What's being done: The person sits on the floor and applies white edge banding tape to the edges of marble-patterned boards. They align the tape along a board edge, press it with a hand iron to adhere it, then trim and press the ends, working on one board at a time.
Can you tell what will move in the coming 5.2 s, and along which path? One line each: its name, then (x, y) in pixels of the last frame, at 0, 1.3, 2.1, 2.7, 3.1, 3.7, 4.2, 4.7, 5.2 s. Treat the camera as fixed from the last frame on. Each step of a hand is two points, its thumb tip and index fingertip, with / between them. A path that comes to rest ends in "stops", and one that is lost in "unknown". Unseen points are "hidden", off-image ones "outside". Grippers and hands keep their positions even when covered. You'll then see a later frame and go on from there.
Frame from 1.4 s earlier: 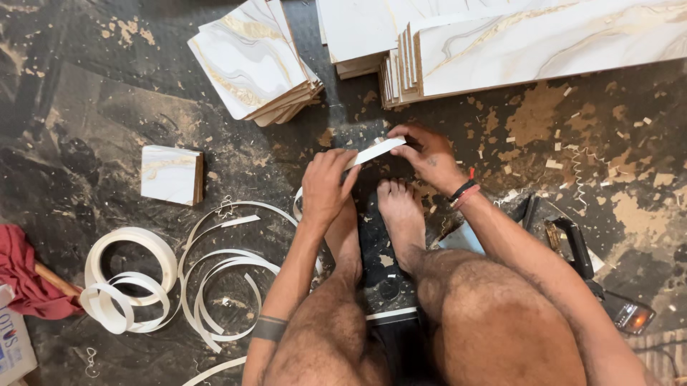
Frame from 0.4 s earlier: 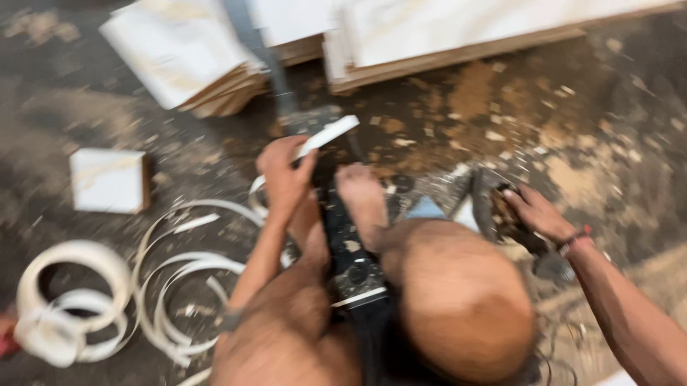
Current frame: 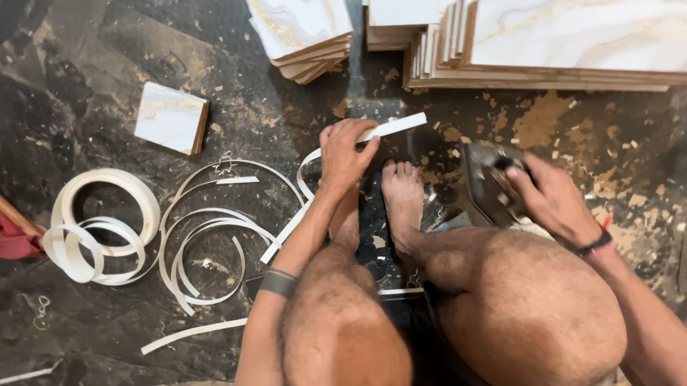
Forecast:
black hand iron: (495, 188) (381, 126) (383, 128) (378, 131) (376, 129) (376, 128) (375, 127) (376, 125) (399, 127)
small marble-patterned board: (384, 132) (362, 143) (361, 143) (356, 145) (364, 142) (362, 143) (362, 145) (362, 142) (372, 141)
white edge banding strip: (378, 131) (356, 143) (357, 142) (352, 144) (312, 165) (307, 163) (309, 162) (306, 157) (369, 140)
left hand: (378, 139)/(374, 127) (367, 148)/(360, 132) (360, 148)/(354, 134) (360, 150)/(351, 136) (370, 144)/(368, 131) (367, 143)/(361, 131) (364, 148)/(363, 141) (360, 147)/(362, 134) (364, 145)/(364, 129)
right hand: (513, 170)/(517, 176) (376, 98)/(402, 103) (376, 107)/(399, 110) (370, 117)/(395, 114) (370, 114)/(395, 105) (365, 114)/(390, 108) (362, 116)/(389, 110) (361, 115)/(387, 109) (392, 120)/(408, 117)

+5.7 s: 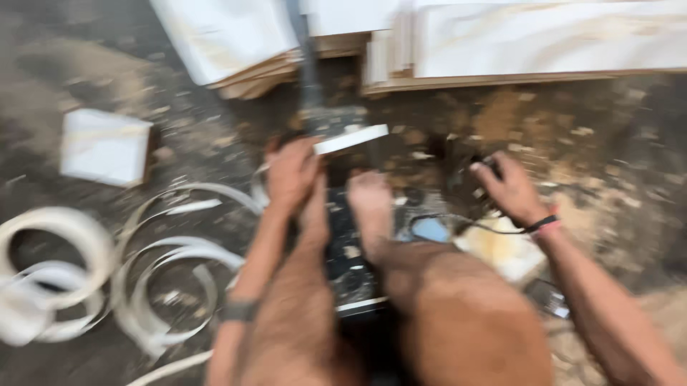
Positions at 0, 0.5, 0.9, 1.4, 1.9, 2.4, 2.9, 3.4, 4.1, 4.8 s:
black hand iron: (472, 184) (508, 230) hidden hidden hidden hidden hidden hidden (509, 215) (509, 215)
small marble-patterned board: (343, 143) (335, 142) (337, 147) (340, 145) (346, 142) (346, 140) (343, 144) (338, 143) (348, 172) (347, 171)
white edge banding strip: (335, 144) (325, 144) (331, 147) (335, 150) (339, 149) (339, 146) (340, 149) (336, 145) (344, 174) (335, 174)
left hand: (315, 155)/(315, 141) (313, 157)/(313, 142) (321, 157)/(321, 141) (327, 158)/(327, 141) (328, 157)/(326, 140) (342, 155)/(335, 138) (338, 157)/(334, 143) (338, 151)/(334, 137) (348, 179)/(343, 165) (350, 180)/(345, 159)
right hand: (471, 168)/(480, 170) (501, 201)/(518, 198) (357, 155)/(349, 134) (373, 160)/(369, 137) (379, 145)/(377, 128) (378, 142)/(377, 128) (349, 139)/(354, 132) (326, 117)/(340, 122) (343, 144)/(356, 148) (356, 145)/(362, 146)

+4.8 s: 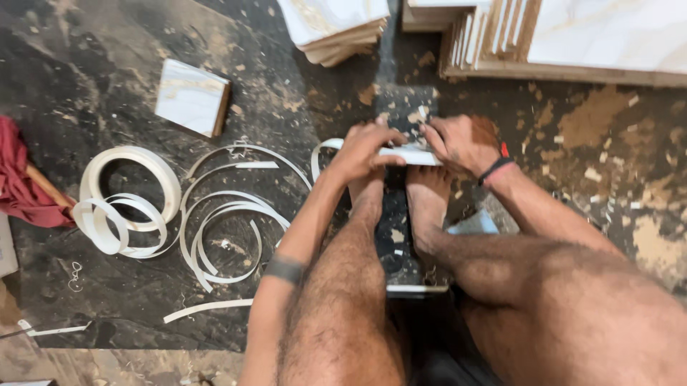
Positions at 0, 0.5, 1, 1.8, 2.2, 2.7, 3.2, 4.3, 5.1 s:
small marble-patterned board: (406, 153) (414, 160) (417, 153) (422, 149) (422, 149) (424, 148) (399, 157) (400, 148) (399, 148)
white edge banding strip: (393, 155) (329, 151) (401, 159) (402, 152) (403, 153) (405, 152) (388, 158) (388, 153) (386, 153)
left hand: (408, 163)/(407, 141) (391, 167)/(392, 153) (397, 164)/(402, 148) (396, 160)/(401, 144) (396, 162)/(403, 145) (399, 160)/(405, 143) (395, 164)/(396, 144) (390, 159)/(391, 146) (389, 157)/(389, 144)
right hand: (420, 128)/(426, 130) (367, 135)/(381, 124) (440, 113)/(436, 125) (473, 154)/(467, 155) (466, 156)/(478, 159) (479, 149)/(475, 146) (383, 133)/(399, 131) (409, 123)/(424, 108) (426, 130)/(414, 112)

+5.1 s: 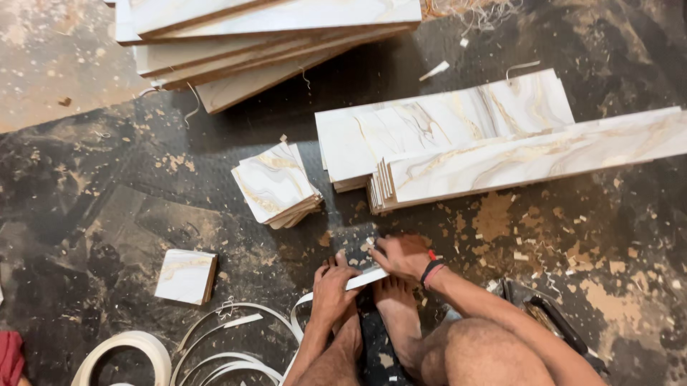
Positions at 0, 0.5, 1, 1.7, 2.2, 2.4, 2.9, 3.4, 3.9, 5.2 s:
right hand: (384, 255)/(370, 243) (354, 262)/(365, 250) (371, 249)/(380, 243) (371, 249)/(377, 250) (369, 249)/(373, 244) (368, 249)/(373, 248) (370, 248)/(374, 242) (373, 248)/(378, 249) stops

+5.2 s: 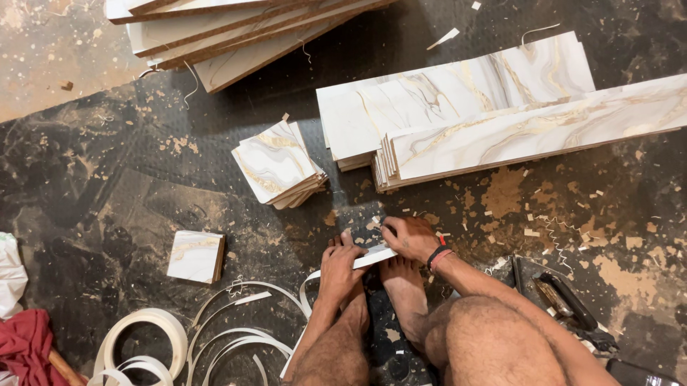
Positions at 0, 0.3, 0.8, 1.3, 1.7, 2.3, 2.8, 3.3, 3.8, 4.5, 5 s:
small marble-patterned board: (372, 253) (369, 259) (371, 255) (364, 264) (372, 255) (367, 257) (361, 247) (376, 237) (368, 239) stops
white edge banding strip: (363, 263) (361, 264) (362, 262) (352, 269) (362, 262) (358, 263) (359, 247) (375, 236) stops
left hand: (370, 264)/(365, 252) (365, 269)/(366, 252) (366, 267)/(363, 254) (357, 273)/(357, 262) (361, 267)/(360, 254) (360, 268)/(358, 256) (363, 257)/(356, 238) (376, 247)/(370, 232) (363, 249)/(357, 237) (376, 246)/(374, 231) (370, 245)/(363, 239)
right hand: (384, 230)/(388, 230) (366, 240)/(379, 232) (371, 235)/(383, 231) (334, 250)/(348, 241) (375, 223)/(387, 223) (360, 229)/(373, 226) (367, 254)/(367, 236) (391, 238)/(386, 224) (385, 239)/(380, 226) (387, 222)/(381, 222) (390, 226)/(385, 223)

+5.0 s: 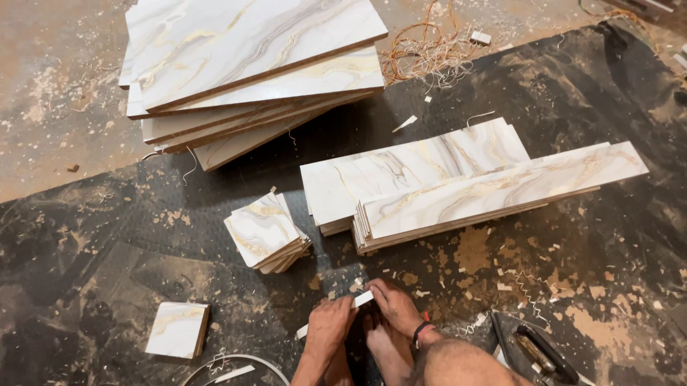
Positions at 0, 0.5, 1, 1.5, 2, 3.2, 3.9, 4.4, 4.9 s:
black hand iron: (534, 350) (534, 350) (534, 350) (530, 356) (475, 325) (373, 285) (384, 288) (382, 287) (364, 289)
white edge banding strip: (356, 301) (358, 300) (354, 301) (354, 300) (361, 300) (365, 297) (370, 298) (369, 296) (363, 297)
left hand: (356, 309)/(348, 304) (355, 306)/(351, 301) (355, 309)/(351, 298) (355, 309)/(353, 300) (360, 307)/(359, 297) (368, 304)/(361, 297) (372, 305)/(365, 299) (372, 303)/(364, 298) (366, 303)/(361, 292)
right hand: (373, 288)/(369, 286) (375, 289)/(371, 290) (446, 303)/(452, 285) (533, 333)/(549, 339) (502, 305)/(503, 311) (403, 244)/(409, 257) (407, 237)/(422, 257) (414, 234)/(426, 256) (384, 262)/(411, 267)

